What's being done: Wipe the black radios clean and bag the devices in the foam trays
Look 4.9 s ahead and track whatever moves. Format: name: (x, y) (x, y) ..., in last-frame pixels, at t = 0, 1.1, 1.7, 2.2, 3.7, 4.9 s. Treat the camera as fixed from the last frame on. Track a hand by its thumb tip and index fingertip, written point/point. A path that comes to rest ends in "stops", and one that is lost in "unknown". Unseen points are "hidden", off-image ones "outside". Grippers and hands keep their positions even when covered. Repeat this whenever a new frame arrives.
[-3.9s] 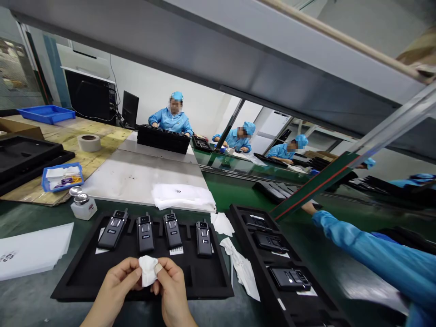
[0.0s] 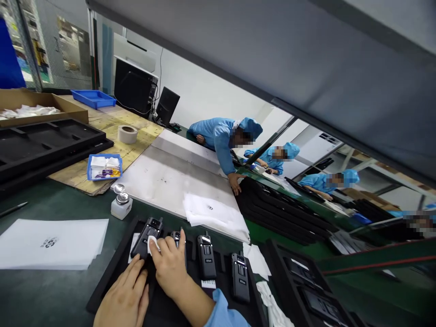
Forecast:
white wiping cloth: (153, 244) (177, 235) (192, 242) (184, 258) (210, 263) (258, 275)
left hand: (142, 284)/(148, 269) (178, 299)/(183, 272) (178, 298)/(185, 272) (179, 302)/(182, 276) (212, 304)/(216, 286) outside/(253, 308)
right hand: (148, 252)/(145, 239) (176, 243)/(175, 231) (193, 247)/(190, 235) (184, 267)/(181, 253) (211, 272)/(208, 260) (259, 280)/(254, 266)

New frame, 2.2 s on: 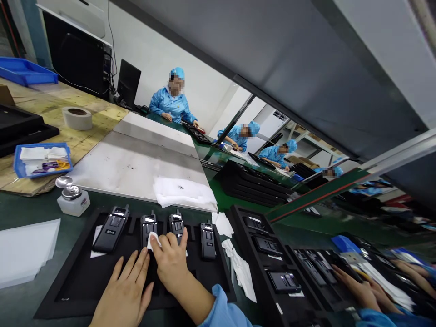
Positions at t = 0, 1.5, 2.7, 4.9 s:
white wiping cloth: (153, 240) (179, 238) (220, 237) hidden
black handheld radio: (112, 230) (112, 230) (112, 230) (91, 272)
left hand: (149, 280)/(152, 257) (182, 272)/(186, 256) (216, 282)/(217, 264) (99, 271)/(69, 259)
right hand: (153, 248)/(150, 236) (180, 245)/(177, 235) (221, 241)/(218, 230) unknown

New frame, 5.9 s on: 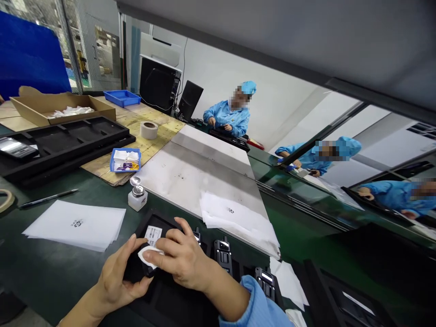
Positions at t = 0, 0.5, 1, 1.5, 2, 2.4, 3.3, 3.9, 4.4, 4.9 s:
white wiping cloth: (149, 256) (160, 248) (150, 247) (186, 253) (232, 314) (232, 326) (216, 302) (222, 296) (221, 293) (238, 301)
black handheld radio: (140, 263) (143, 261) (140, 260) (144, 258) (161, 228) (160, 232) stops
black handheld radio: (196, 241) (196, 241) (196, 241) (196, 241) (196, 241) (195, 257) (204, 305) (198, 308) (197, 309) (193, 301)
left hand: (146, 265)/(133, 238) (149, 264)/(132, 237) (147, 263)/(134, 237) (149, 261)/(138, 235) (180, 218)/(169, 195) (204, 241)/(195, 213) (198, 307)/(201, 265) (197, 310)/(196, 269) (196, 312)/(196, 272) (195, 306)/(189, 260)
right hand: (159, 259)/(146, 255) (169, 257)/(154, 243) (153, 258)/(145, 243) (201, 263)/(184, 247) outside/(231, 303) outside/(235, 320) (230, 308)/(209, 298) (235, 316)/(219, 288) (230, 305)/(211, 290) (254, 315)/(235, 294)

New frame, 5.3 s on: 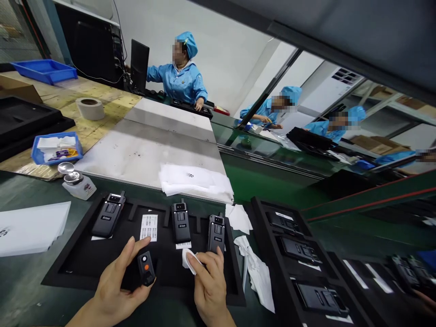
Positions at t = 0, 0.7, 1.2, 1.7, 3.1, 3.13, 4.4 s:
white wiping cloth: (189, 260) (193, 257) (195, 255) (219, 262) (218, 253) (220, 254) (241, 257)
black handheld radio: (141, 269) (148, 226) (147, 221) stops
black handheld radio: (181, 223) (181, 223) (180, 224) (182, 261) (183, 259) (184, 259) (184, 218)
black handheld radio: (217, 233) (217, 233) (217, 233) (217, 233) (217, 233) (217, 233) (228, 230)
left hand: (145, 268)/(130, 238) (156, 204)/(146, 183) (191, 209)/(179, 184) (188, 269)/(186, 232) (191, 263)/(186, 228) (191, 263)/(186, 229) (233, 235)/(230, 203)
right hand: (203, 267)/(186, 254) (210, 271)/(197, 257) (213, 271)/(200, 258) (233, 273)/(229, 261) (235, 268)/(220, 246) (235, 268)/(221, 247) (250, 269)/(251, 257)

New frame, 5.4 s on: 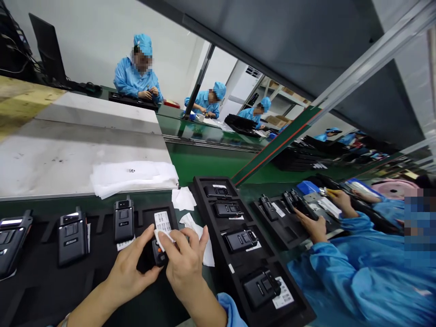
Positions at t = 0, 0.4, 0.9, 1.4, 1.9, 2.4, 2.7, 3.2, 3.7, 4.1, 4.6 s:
white wiping cloth: (162, 238) (163, 253) (188, 217) (184, 202) stops
black handheld radio: (124, 221) (124, 221) (124, 221) (124, 221) (124, 221) (123, 219) (121, 228) (113, 238) (118, 243) (120, 246) (116, 240)
black handheld radio: (154, 252) (152, 259) (154, 255) (156, 231) (154, 227) (161, 222) (161, 220) (161, 223) (160, 224) (161, 231) (161, 231)
left hand: (155, 260)/(153, 229) (156, 260)/(149, 228) (156, 261)/(147, 229) (159, 238)/(149, 206) (150, 227)/(139, 200) (133, 225)/(118, 202) (123, 227)/(110, 210) (107, 240)/(116, 234) (111, 247)/(121, 241) (109, 261)/(113, 234) (83, 245)/(57, 218)
right hand: (169, 243)/(157, 234) (179, 248)/(158, 248) (198, 218)/(186, 209) (182, 224)/(180, 206) (145, 252)/(158, 214) (155, 231)/(170, 211) (153, 231)/(169, 210) (154, 232)/(169, 214) (150, 234)/(163, 217) (117, 243)/(137, 214) (113, 244)/(129, 217)

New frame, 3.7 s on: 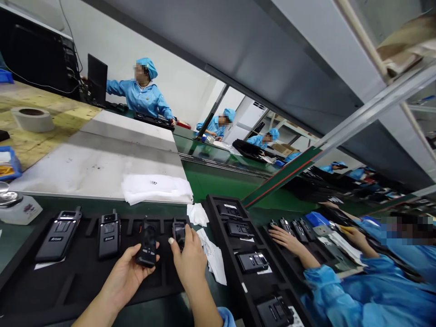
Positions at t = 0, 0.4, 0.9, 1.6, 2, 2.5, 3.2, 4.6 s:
black handheld radio: (59, 236) (59, 236) (59, 236) (59, 236) (63, 238) (49, 273) (17, 284) (48, 267)
black handheld radio: (109, 234) (109, 234) (107, 233) (104, 250) (104, 243) (104, 252) stops
left hand: (144, 245)/(150, 242) (146, 256)/(142, 235) (120, 240)/(103, 213) (94, 267)/(90, 236) (67, 248)/(50, 224) (17, 282)/(44, 269) (11, 309)/outside (25, 291)/(44, 279)
right hand: (175, 240)/(184, 226) (148, 243)/(163, 220) (141, 244)/(155, 222) (103, 253)/(125, 223) (99, 251)/(116, 220) (83, 233)/(87, 222) (48, 242)/(50, 241) (41, 237)/(56, 233)

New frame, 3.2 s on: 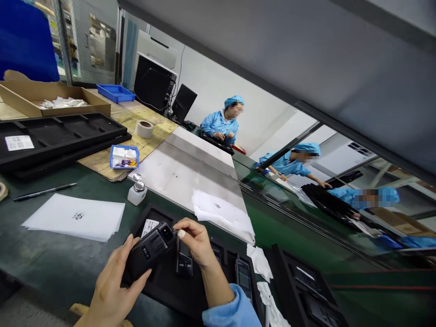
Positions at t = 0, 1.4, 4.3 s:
black handheld radio: (150, 251) (152, 244) (157, 237)
left hand: (147, 268)/(132, 235) (144, 256)/(148, 252) unknown
right hand: (177, 232)/(174, 230) (151, 218)/(159, 219) (280, 265)/(274, 271)

